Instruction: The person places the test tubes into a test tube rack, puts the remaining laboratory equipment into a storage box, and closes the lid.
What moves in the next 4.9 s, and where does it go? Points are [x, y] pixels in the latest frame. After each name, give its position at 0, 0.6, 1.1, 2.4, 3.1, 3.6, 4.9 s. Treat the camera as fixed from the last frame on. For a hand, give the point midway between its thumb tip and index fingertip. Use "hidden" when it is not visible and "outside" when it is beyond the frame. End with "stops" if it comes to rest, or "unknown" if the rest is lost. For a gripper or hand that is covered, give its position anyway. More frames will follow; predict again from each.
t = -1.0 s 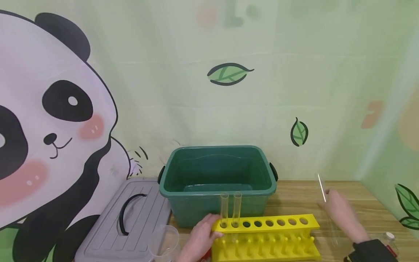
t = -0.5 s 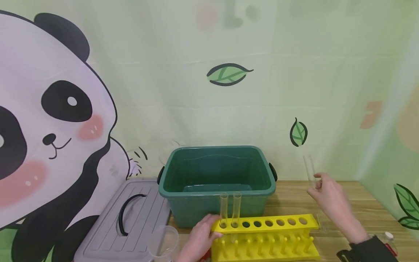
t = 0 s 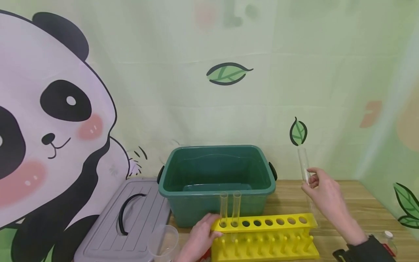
clear glass test tube: [308, 185] [294, 183] [281, 184] [256, 200] [250, 210] [248, 214] [246, 219]
right hand: [296, 174] [283, 172] [271, 176] [249, 194] [243, 200] [242, 205] [240, 209]

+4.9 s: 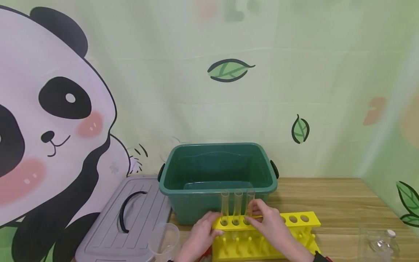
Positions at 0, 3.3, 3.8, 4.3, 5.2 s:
clear glass test tube: [361, 243] hidden hidden [353, 236] [315, 191]

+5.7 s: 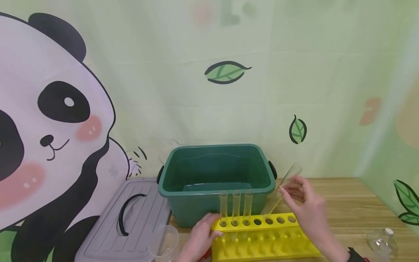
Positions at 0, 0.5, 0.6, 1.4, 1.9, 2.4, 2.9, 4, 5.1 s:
clear glass test tube: [247, 221] [247, 221] [247, 221] [247, 221] [247, 221] [247, 221] [247, 221] [255, 220] [276, 217]
clear glass test tube: [280, 191] [270, 198] [268, 200] [261, 211] [258, 219] [258, 220] [258, 220] [267, 220] [286, 216]
yellow test tube rack: [265, 235] [265, 235] [265, 235] [265, 235] [265, 235] [265, 235] [265, 235] [274, 233] [291, 228]
left hand: [220, 217] [220, 217] [220, 217] [220, 218] [220, 218] [220, 218] [220, 218] [228, 219] [247, 220]
right hand: [276, 182] [265, 188] [263, 189] [258, 199] [253, 203] [252, 204] [257, 210] [268, 213] [285, 212]

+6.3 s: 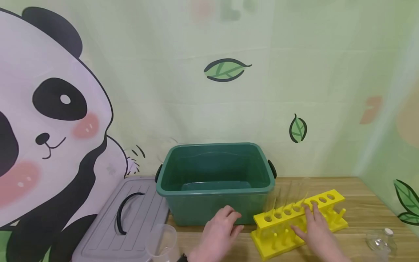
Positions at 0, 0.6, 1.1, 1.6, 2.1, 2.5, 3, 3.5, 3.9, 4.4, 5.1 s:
clear glass test tube: [289, 209] [298, 205] [304, 195] [310, 186] [313, 177] [307, 173] [308, 171] stops
clear glass test tube: [299, 206] [307, 202] [313, 193] [319, 185] [322, 177] [316, 173] [317, 171] stops
yellow test tube rack: [299, 222] [306, 217] [313, 208] [320, 199] [325, 191] [328, 187] [328, 187] stops
green plastic storage box: [216, 183] [216, 183] [216, 183] [216, 183] [216, 183] [216, 183] [221, 186] [229, 191] [235, 194] [241, 195] [248, 200]
left hand: [238, 215] [213, 189] [207, 194] [207, 194] [208, 194] [208, 194] [211, 198] [216, 204] [221, 208] [229, 210] [222, 195]
right hand: [288, 209] [296, 203] unknown

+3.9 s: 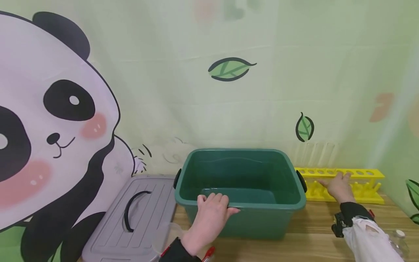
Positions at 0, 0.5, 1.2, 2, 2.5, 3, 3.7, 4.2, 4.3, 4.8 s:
green plastic storage box: [240, 193] [247, 195] [253, 199] [269, 203] [276, 208] stops
left hand: [226, 207] [234, 209] [227, 194] [205, 188] [210, 195] [208, 187] stops

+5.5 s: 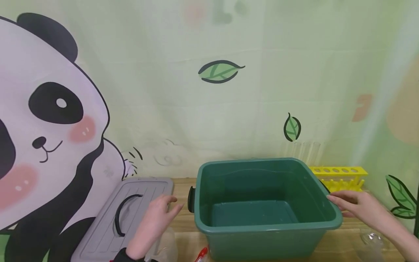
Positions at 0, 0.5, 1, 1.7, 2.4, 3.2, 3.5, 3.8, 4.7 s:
clear plastic beaker: [162, 247] [162, 247] [162, 247] [162, 246] [162, 244] [150, 218] [150, 203] [155, 194] [198, 170]
left hand: [181, 197] [168, 210] [165, 221] [159, 225] [156, 225] [143, 203] [141, 190] [145, 179] [188, 154]

